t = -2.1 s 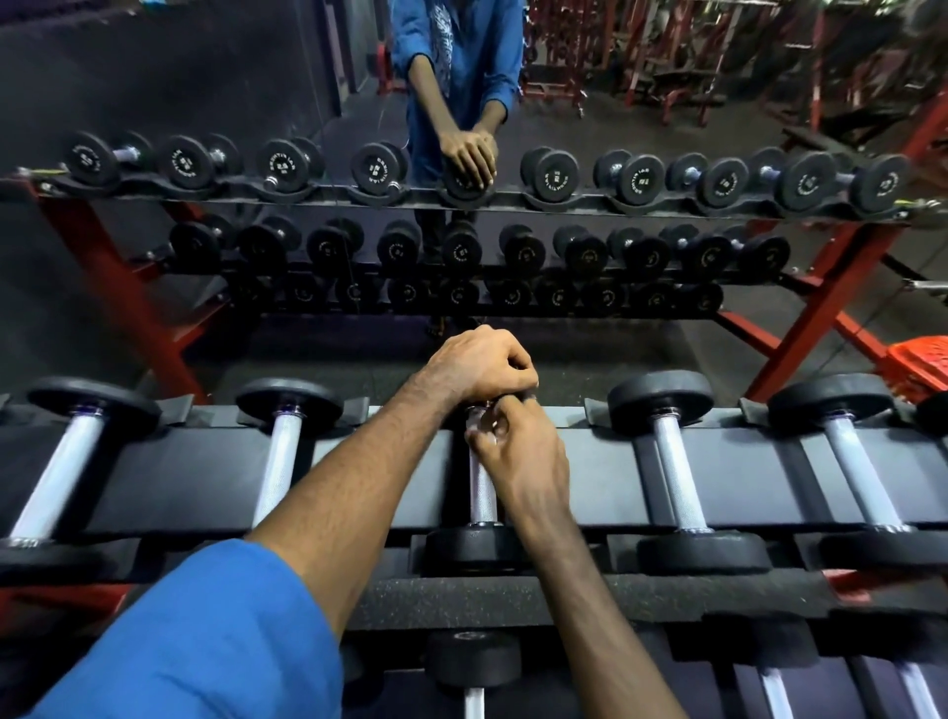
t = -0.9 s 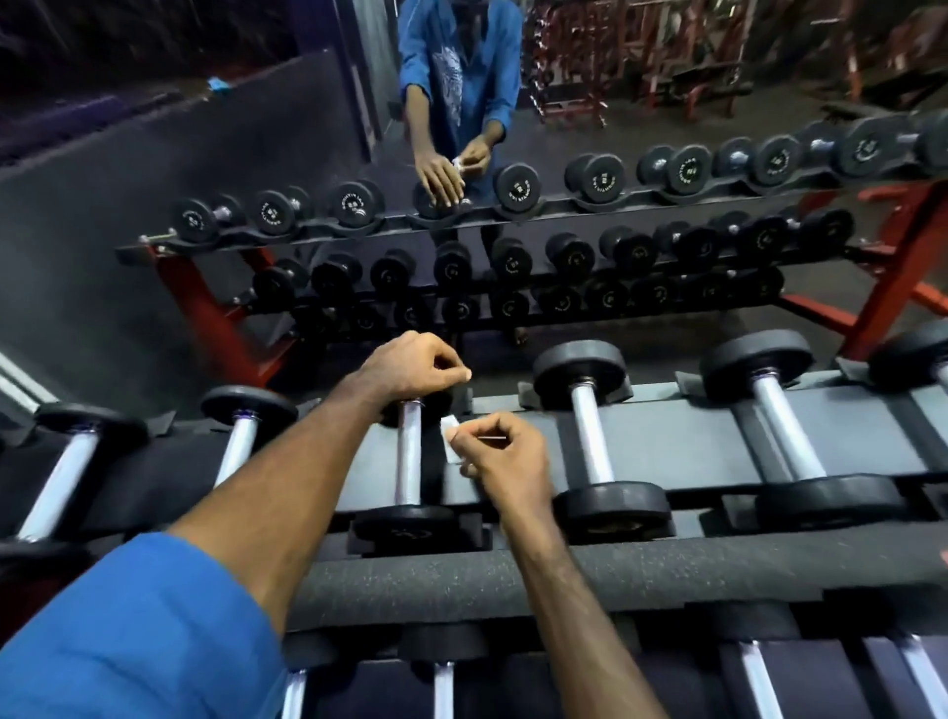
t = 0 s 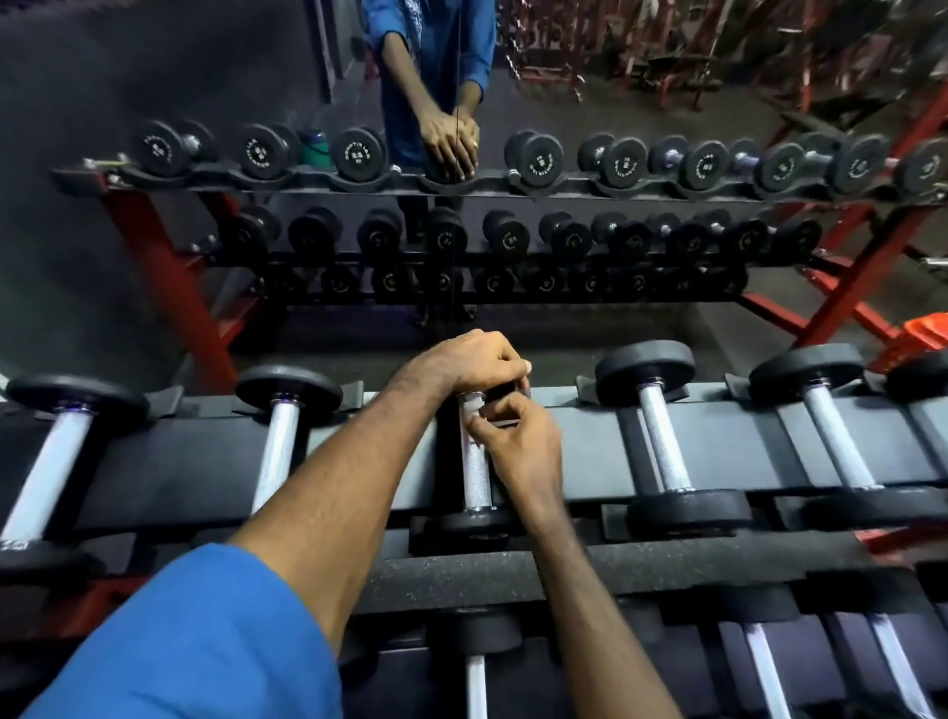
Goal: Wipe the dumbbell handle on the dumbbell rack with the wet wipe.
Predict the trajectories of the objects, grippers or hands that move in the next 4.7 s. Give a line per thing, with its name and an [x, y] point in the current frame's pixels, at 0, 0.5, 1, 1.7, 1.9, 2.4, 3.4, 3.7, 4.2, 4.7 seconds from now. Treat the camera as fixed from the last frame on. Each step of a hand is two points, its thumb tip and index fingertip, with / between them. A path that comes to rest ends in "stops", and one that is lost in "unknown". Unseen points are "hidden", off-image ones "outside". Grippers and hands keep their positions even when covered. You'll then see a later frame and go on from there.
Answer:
small white wet wipe: [474, 421] [471, 457] [478, 464] [484, 477] [484, 436] [485, 453] [471, 436] [466, 468] [481, 436] [458, 458]
right hand: [470, 418]/[482, 425] [473, 449]/[483, 453] [485, 462]/[488, 463] [485, 477]/[475, 471] [487, 440]/[479, 431] [491, 459]/[489, 454] [471, 438]/[493, 436] [467, 466]/[491, 465] [476, 434]/[469, 434] [447, 449]/[452, 459]

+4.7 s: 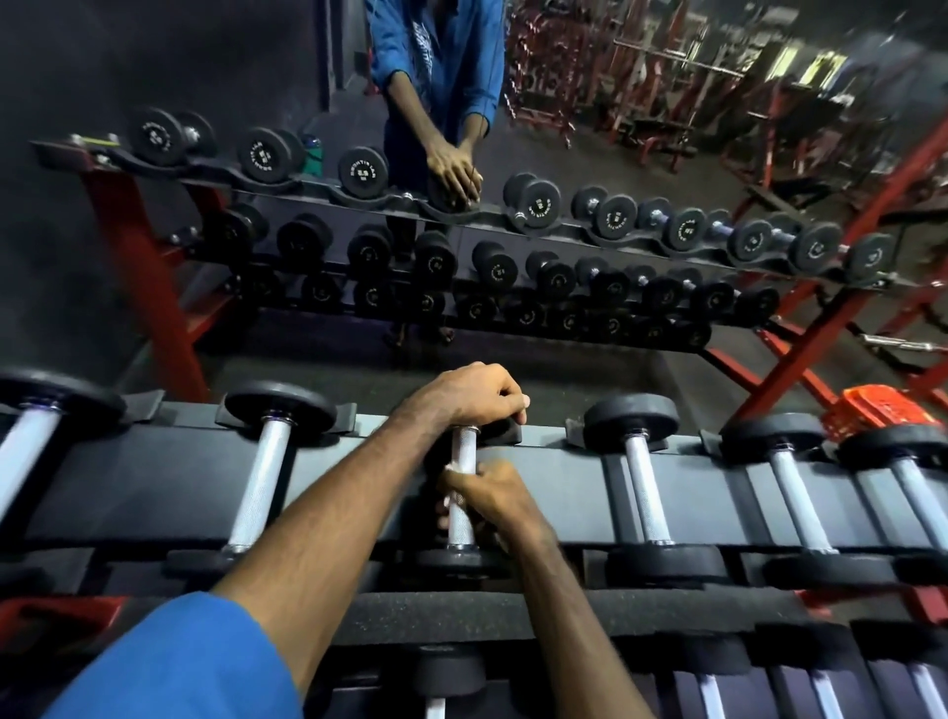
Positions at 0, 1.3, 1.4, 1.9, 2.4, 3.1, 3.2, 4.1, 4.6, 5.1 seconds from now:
small white wet wipe: [450, 492] [469, 517] [480, 502] [447, 513] [461, 490] [464, 484] [467, 476] [466, 449] [458, 487] [470, 513]
right hand: [440, 482]/[444, 493] [470, 527]/[470, 530] [491, 511]/[479, 515] [457, 521]/[462, 522] [452, 496]/[477, 494] [460, 489]/[471, 477] [462, 482]/[472, 472] [460, 452]/[479, 457] [455, 491]/[474, 491] [463, 517]/[466, 510]

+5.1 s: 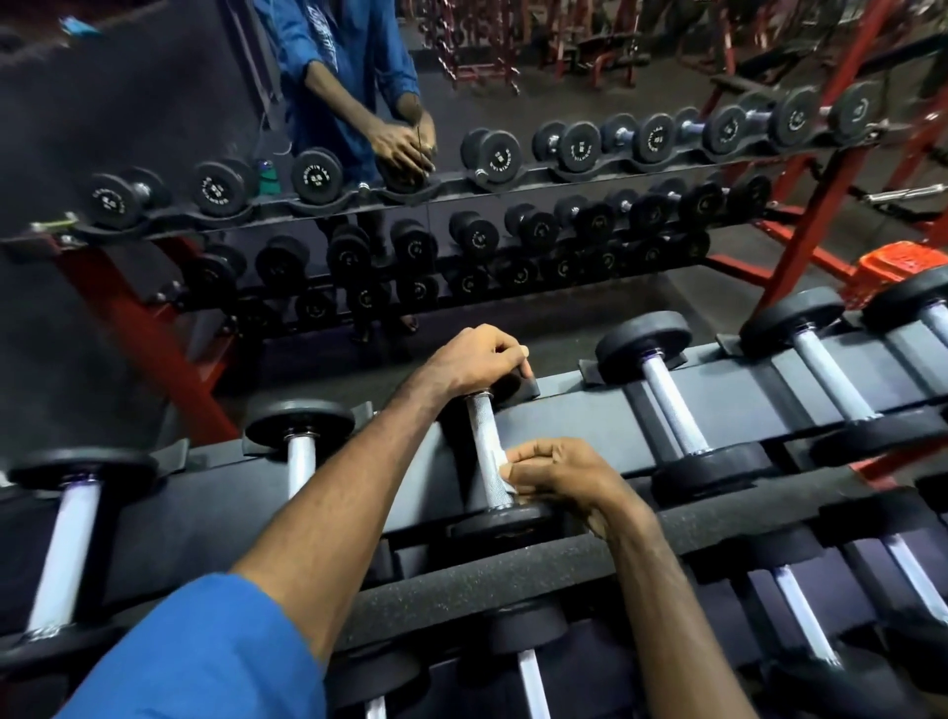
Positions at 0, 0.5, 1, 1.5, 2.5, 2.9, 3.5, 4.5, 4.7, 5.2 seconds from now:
small white wet wipe: [505, 473] [481, 447] [471, 425] [484, 449] [309, 493] [291, 480] [299, 501] [307, 499] [300, 463] [294, 507]
left hand: [519, 349]/[524, 374] [515, 344]/[521, 365] [510, 348]/[516, 370] [519, 348]/[525, 369] [345, 387]/[357, 391] [330, 383]/[342, 388] [332, 386]/[346, 392] [325, 384]/[342, 388] stops
right hand: [499, 478]/[502, 471] [496, 448]/[472, 442] [473, 422]/[495, 423] [476, 461]/[501, 429] [288, 495]/[335, 466] [287, 478]/[308, 474] [302, 500]/[303, 509] [319, 502]/[280, 507] [308, 467]/[291, 466] [284, 514]/[313, 509]

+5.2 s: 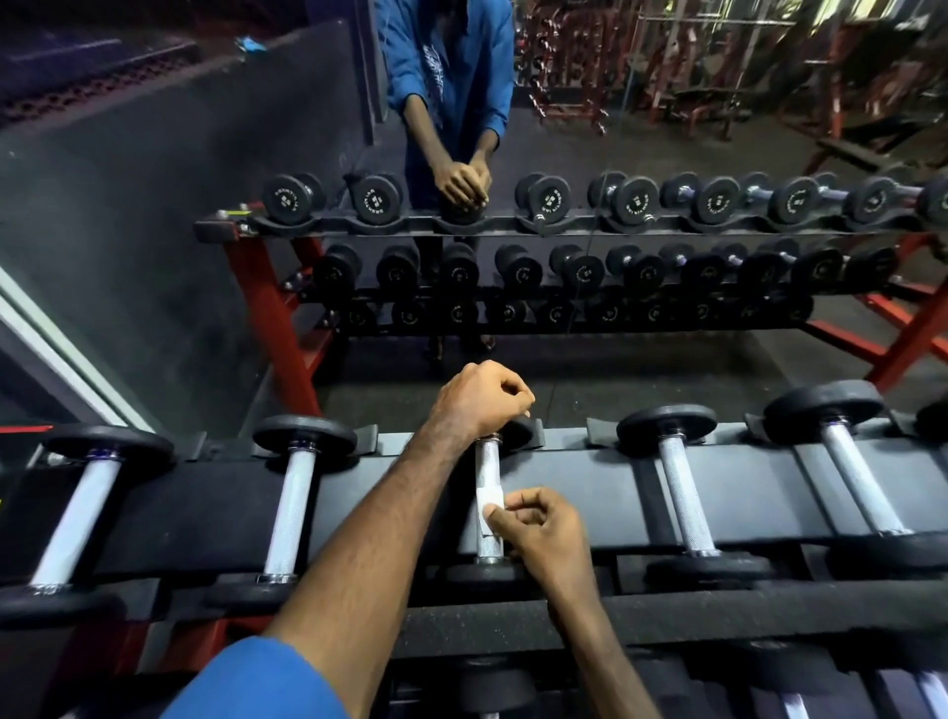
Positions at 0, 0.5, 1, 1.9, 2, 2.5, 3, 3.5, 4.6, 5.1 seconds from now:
small white wet wipe: [490, 508] [493, 491] [474, 484] [483, 499] [481, 469] [491, 493] [489, 503] [487, 469] [468, 477] [483, 496]
right hand: [484, 514]/[505, 514] [489, 502]/[501, 509] [446, 488]/[458, 485] [468, 491]/[469, 491] [466, 468]/[467, 472] [495, 511]/[478, 512] [483, 516]/[506, 507] [477, 475]/[503, 464] [490, 474]/[478, 475] [463, 484]/[466, 487]

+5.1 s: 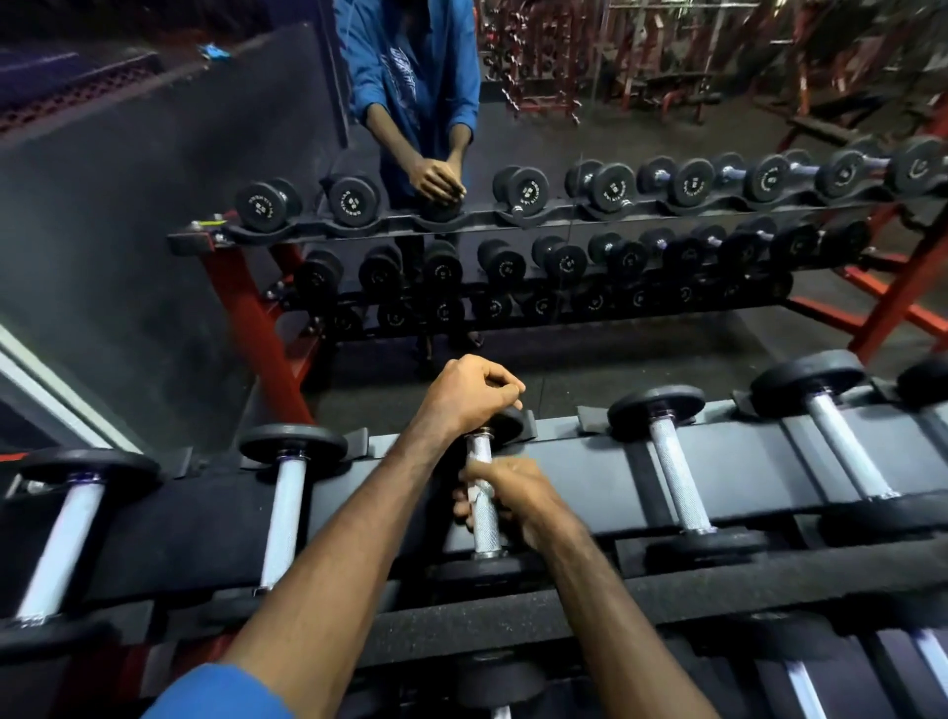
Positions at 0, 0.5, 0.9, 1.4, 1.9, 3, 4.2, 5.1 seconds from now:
small white wet wipe: [478, 491] [476, 488] [474, 528] [492, 470] [455, 484] [383, 519] [300, 551] [282, 483]
left hand: [513, 389]/[522, 395] [509, 385]/[517, 388] [503, 389]/[514, 393] [503, 388]/[514, 393] [506, 386]/[515, 393] [348, 430]/[346, 429] [331, 415]/[343, 429] [331, 414]/[343, 427]
right hand: [457, 481]/[460, 483] [469, 496]/[465, 486] [463, 542]/[466, 528] [493, 480]/[487, 478] [501, 493]/[458, 488] [387, 514]/[371, 518] [297, 568]/[286, 553] [263, 496]/[294, 484]

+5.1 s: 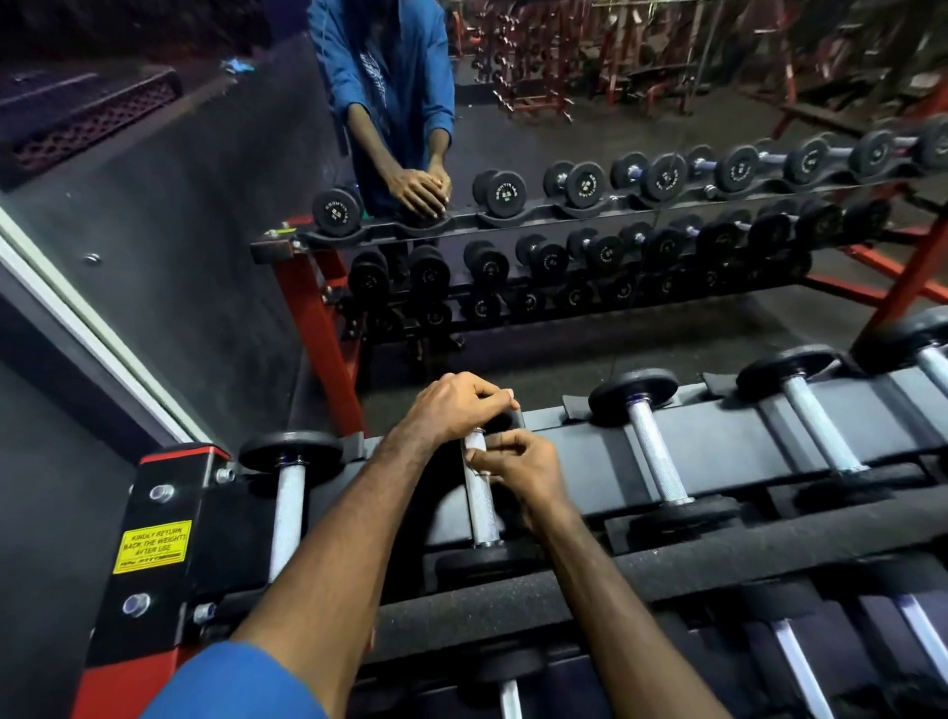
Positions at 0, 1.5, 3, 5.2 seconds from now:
small white wet wipe: [477, 452] [473, 448] [482, 496] [455, 473]
left hand: [510, 388]/[515, 401] [505, 385]/[514, 399] [503, 385]/[511, 396] [433, 398]/[430, 416]
right hand: [465, 464]/[485, 453] [459, 459]/[484, 454] [503, 503]/[474, 502] [477, 489]/[469, 488]

